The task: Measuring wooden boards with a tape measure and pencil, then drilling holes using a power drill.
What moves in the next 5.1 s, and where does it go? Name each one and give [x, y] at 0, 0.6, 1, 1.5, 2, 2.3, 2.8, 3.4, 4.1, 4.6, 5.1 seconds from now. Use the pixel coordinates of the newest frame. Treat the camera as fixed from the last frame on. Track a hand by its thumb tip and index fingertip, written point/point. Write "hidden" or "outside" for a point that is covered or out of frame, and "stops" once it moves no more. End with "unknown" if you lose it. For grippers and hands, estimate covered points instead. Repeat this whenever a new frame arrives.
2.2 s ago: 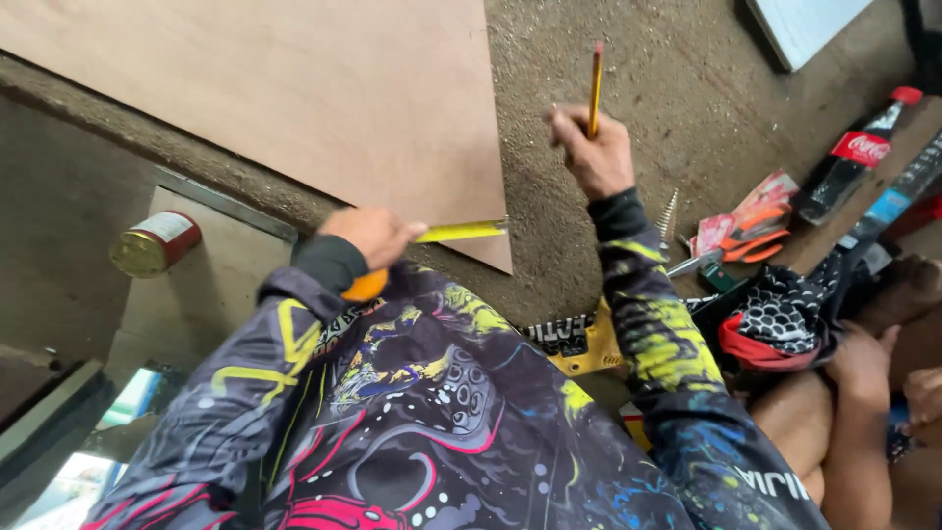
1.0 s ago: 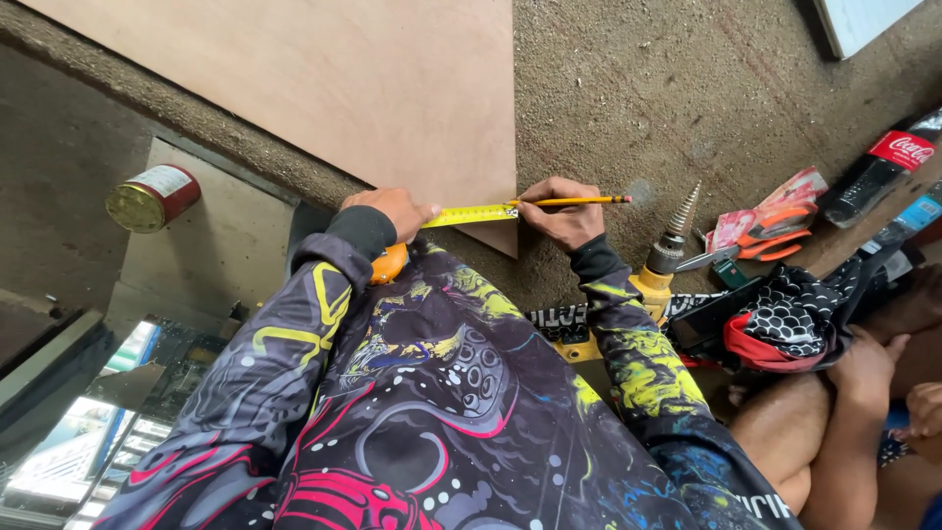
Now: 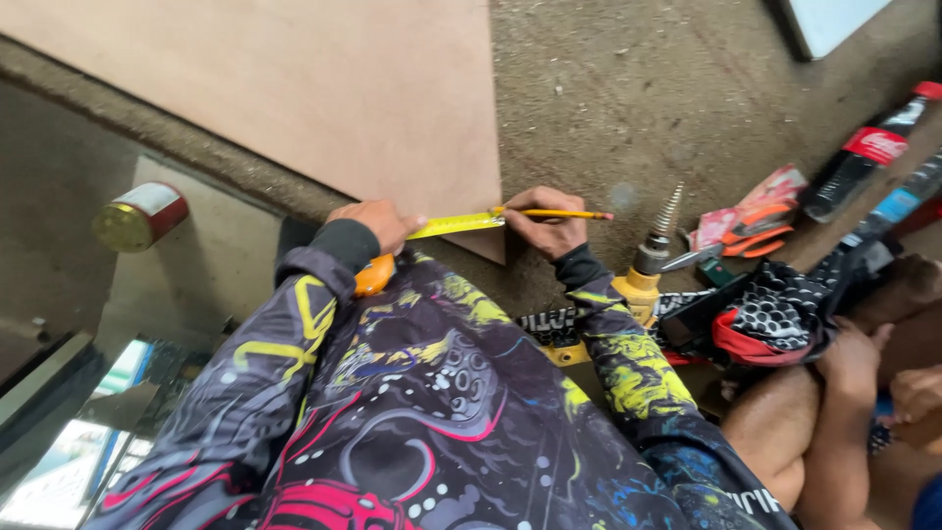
orange tape measure: [374, 274] [588, 154] [597, 93] stops
yellow pencil: [556, 213] [629, 167] stops
yellow power drill: [636, 294] [636, 294] [626, 314] [640, 326] [512, 382] [504, 376] [502, 367] [471, 346] [482, 351] [498, 349] [516, 346]
left hand: [429, 219]/[399, 258] [606, 26]/[608, 90] [511, 96]/[502, 14] [453, 187]/[467, 114] [499, 212]/[492, 156] [507, 210]/[491, 157] [507, 203]/[493, 160] [461, 176]/[505, 135] [458, 156]/[499, 143] [461, 149]/[496, 146] [475, 135]/[497, 149]
right hand: [509, 210]/[513, 205] [657, 260]/[683, 250] [595, 345]/[599, 334] [599, 373]/[598, 345] [488, 481]/[562, 425] [484, 472]/[554, 419] [490, 475]/[550, 402] [469, 440]/[513, 368] [453, 434]/[529, 359] [482, 428]/[553, 348] [511, 421]/[572, 336]

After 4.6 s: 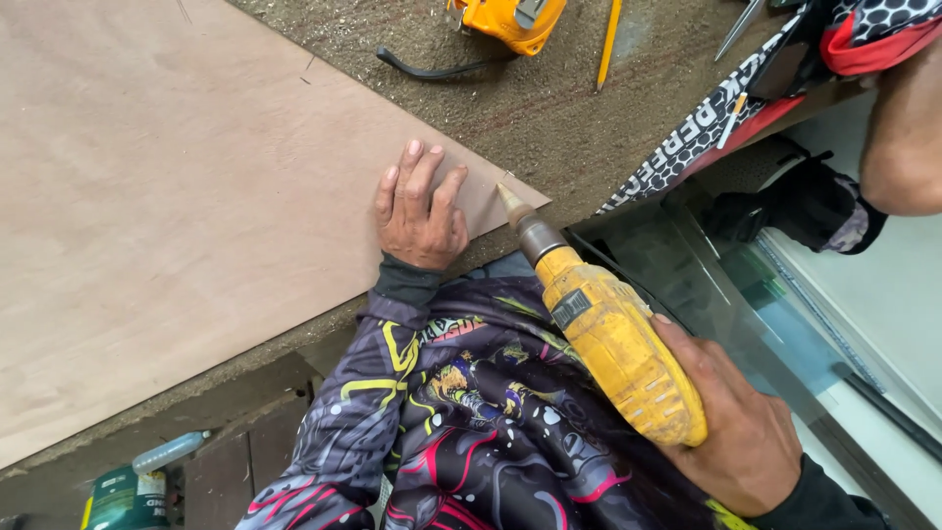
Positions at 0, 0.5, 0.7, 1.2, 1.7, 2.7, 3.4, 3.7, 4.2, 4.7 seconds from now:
yellow power drill: [614, 342] [628, 328] [637, 329] [608, 331] [626, 313] [584, 384] [539, 346] [533, 344] [497, 376] [492, 372]
left hand: [434, 202]/[461, 167] [436, 189]/[464, 167] [439, 184]/[462, 166] [438, 187]/[466, 160] [452, 191]/[465, 152] [386, 155]/[223, 92] [349, 154]/[211, 98] [340, 153]/[207, 97] [314, 182]/[202, 101] [282, 172]/[203, 94]
right hand: [651, 426]/[666, 321] [672, 409]/[678, 299] [677, 401]/[681, 293] [661, 410]/[640, 308] [693, 402]/[662, 283] [670, 477]/[659, 363] [637, 464]/[610, 308] [642, 464]/[606, 307] [567, 486]/[554, 306] [535, 509]/[552, 306]

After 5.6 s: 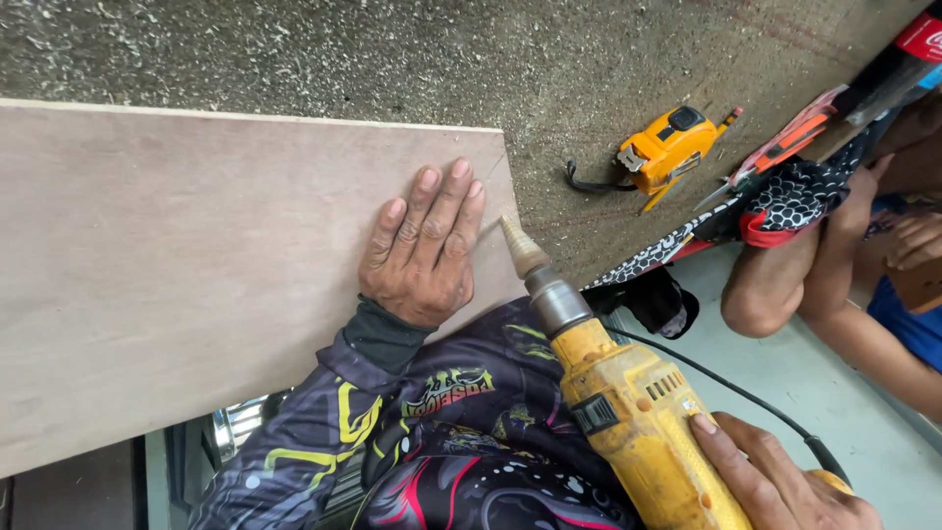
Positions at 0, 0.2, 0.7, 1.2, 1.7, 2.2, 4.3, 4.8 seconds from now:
yellow power drill: [640, 427] [637, 423] [670, 473] [811, 437] [732, 301] [698, 221] [694, 239] [694, 239]
angle-cut plywood board: [206, 265] [206, 265] [206, 265] [206, 265] [206, 265] outside hidden outside
left hand: [453, 233]/[480, 185] [457, 227]/[481, 188] [448, 259]/[476, 194] [465, 238]/[498, 186] [550, 344]/[589, 317] [194, 370]/[60, 421] unknown
right hand: [687, 516]/[696, 405] [713, 494]/[698, 404] outside/[691, 398] [805, 451]/[774, 381] [702, 285]/[676, 240] [681, 223]/[656, 211] outside [410, 365]/[382, 347]

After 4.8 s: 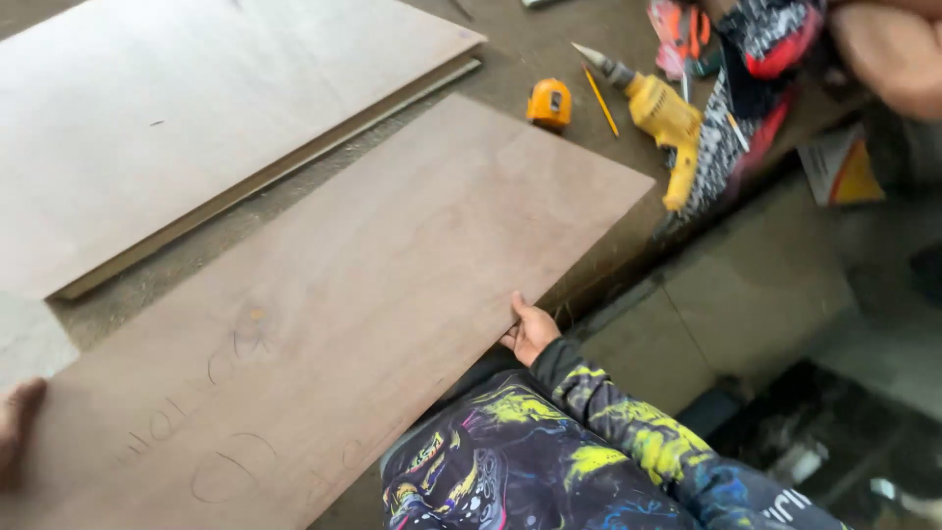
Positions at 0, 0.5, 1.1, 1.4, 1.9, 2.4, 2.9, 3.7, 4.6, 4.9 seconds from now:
orange tape measure: [549, 105] [549, 105] [549, 105] [549, 105] [575, 109] [598, 241] [592, 270] [512, 182] stops
yellow pencil: [601, 100] [601, 100] [601, 100] [601, 100] [672, 169] [625, 207] [603, 226] [627, 189] [629, 176] [626, 176]
angle-cut plywood board: [302, 339] [306, 309] [335, 281] [365, 255] stops
left hand: [38, 376]/[69, 405] [111, 303]/[65, 303] [330, 304]/[298, 268] [504, 206]/[483, 172] [581, 117]/[565, 97] [593, 216]/[581, 253] [598, 261]/[577, 275] [542, 168]/[511, 171] [532, 165]/[510, 173] [532, 166]/[511, 174]
right hand: [515, 292]/[500, 297] [475, 289]/[477, 316] [565, 231]/[567, 229] [606, 125]/[620, 97] [653, 208]/[660, 200] [613, 224]/[612, 204] [599, 248]/[596, 242] [613, 201]/[617, 213] [591, 174]/[594, 171] [590, 174]/[593, 170]

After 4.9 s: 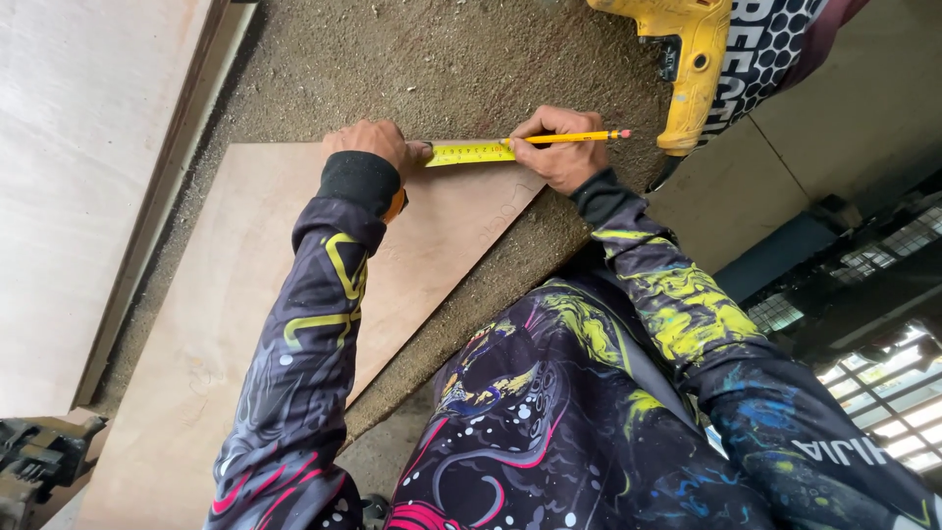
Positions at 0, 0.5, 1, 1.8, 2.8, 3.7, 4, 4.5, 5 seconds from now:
orange tape measure: [395, 203] [383, 263] [389, 261] [405, 261] [249, 211] [230, 210] [237, 207] stops
yellow pencil: [570, 137] [573, 141] [570, 146] [562, 199] [395, 170] [423, 175] [421, 176] [422, 172] [413, 154]
left hand: [424, 146]/[403, 159] [425, 226]/[399, 226] [426, 221]/[401, 220] [442, 229]/[417, 230] [271, 165]/[263, 162] [282, 162]/[224, 174] [287, 156]/[234, 168] stops
right hand: [513, 141]/[516, 134] [522, 140]/[521, 132] [516, 146]/[516, 142] [541, 183]/[534, 161] [385, 172]/[391, 149] [417, 164]/[438, 176] [418, 163]/[439, 176] [433, 168]/[445, 176] [403, 134]/[388, 151]

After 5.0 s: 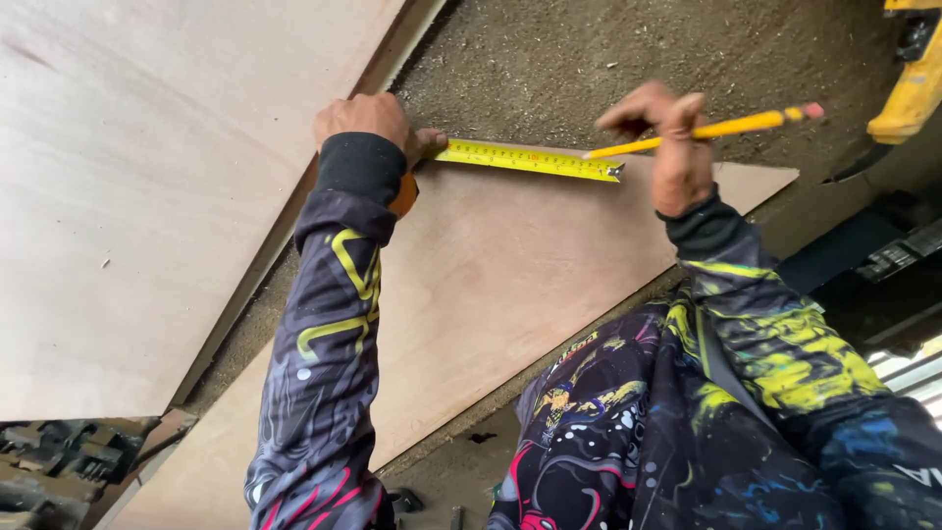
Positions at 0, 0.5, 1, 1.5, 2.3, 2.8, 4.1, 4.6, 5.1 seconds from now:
orange tape measure: [403, 193] [401, 192] [402, 191] [404, 191] [501, 353] [574, 281] [571, 258] stops
yellow pencil: [704, 132] [616, 159] [616, 159] [618, 160] [789, 123] [614, 100] [607, 103] [562, 70] [565, 80]
left hand: [452, 139]/[389, 149] [454, 140]/[391, 151] [456, 139]/[395, 150] [456, 142]/[391, 153] [500, 291]/[505, 307] [543, 225]/[540, 237] [532, 212]/[528, 243] stops
right hand: [698, 109]/[601, 133] [560, 150]/[566, 153] [560, 150]/[563, 153] [560, 149]/[565, 154] [730, 102]/[710, 103] [573, 123]/[555, 108] [561, 146]/[555, 145] [545, 140]/[551, 129] [545, 148]/[552, 137]

